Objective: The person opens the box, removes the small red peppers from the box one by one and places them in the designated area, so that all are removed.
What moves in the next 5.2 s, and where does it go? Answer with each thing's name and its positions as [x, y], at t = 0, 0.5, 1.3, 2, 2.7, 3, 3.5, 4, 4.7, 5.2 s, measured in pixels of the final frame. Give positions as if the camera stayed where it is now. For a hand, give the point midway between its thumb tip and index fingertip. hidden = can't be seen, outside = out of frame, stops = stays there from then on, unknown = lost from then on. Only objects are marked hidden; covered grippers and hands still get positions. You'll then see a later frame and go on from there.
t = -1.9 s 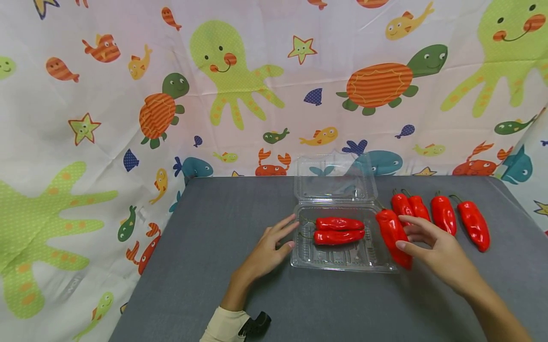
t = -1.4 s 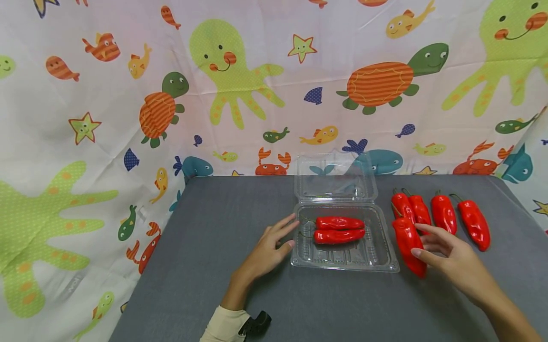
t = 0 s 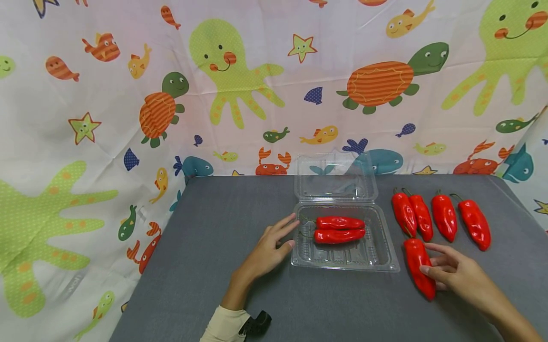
right hand: [421, 253] [420, 253] [425, 238] [404, 227] [375, 223] [362, 225] [348, 228] [341, 229] [339, 232] [338, 237]

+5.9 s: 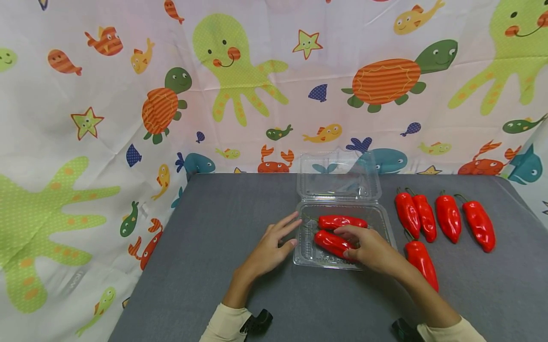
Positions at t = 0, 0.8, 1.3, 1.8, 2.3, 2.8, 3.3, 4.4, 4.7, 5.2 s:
red pepper: [337, 245] [345, 238] [363, 232] [390, 234] [413, 239] [433, 249] [446, 257] [452, 270] [453, 271] [459, 274]
right hand: [340, 243] [346, 235] [365, 227] [389, 228] [414, 233] [433, 240] [446, 250] [448, 266] [450, 267] [453, 257]

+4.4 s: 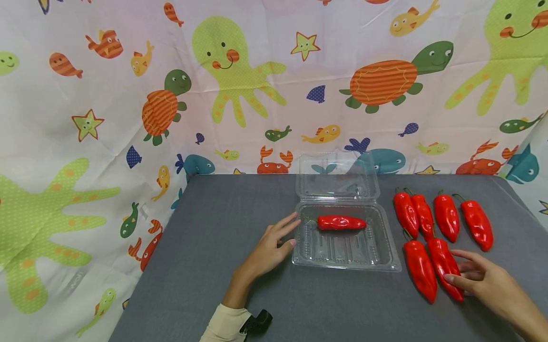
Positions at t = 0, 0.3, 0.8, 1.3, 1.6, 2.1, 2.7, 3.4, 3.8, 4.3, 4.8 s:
red pepper: [341, 222] [341, 222] [341, 222] [341, 222] [341, 222] [341, 222] [341, 222] [341, 222] [337, 228] [335, 233] [335, 235]
right hand: [447, 266] [448, 266] [451, 257] [428, 231] [409, 222] [381, 218] [353, 222] [341, 223] [340, 227] [337, 232] [337, 235]

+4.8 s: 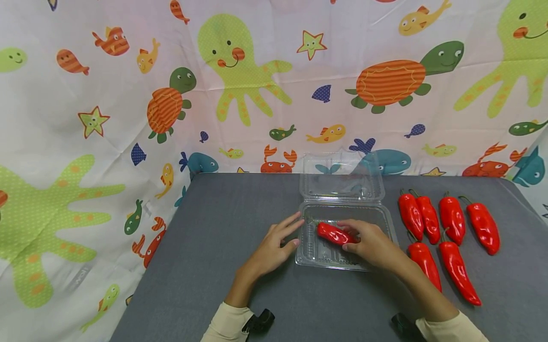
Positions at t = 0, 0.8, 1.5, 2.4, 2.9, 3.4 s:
red pepper: [339, 236] [343, 235] [359, 230] [403, 229] [434, 238] [463, 249]
right hand: [341, 236] [345, 234] [362, 230] [406, 231] [438, 235] [468, 247]

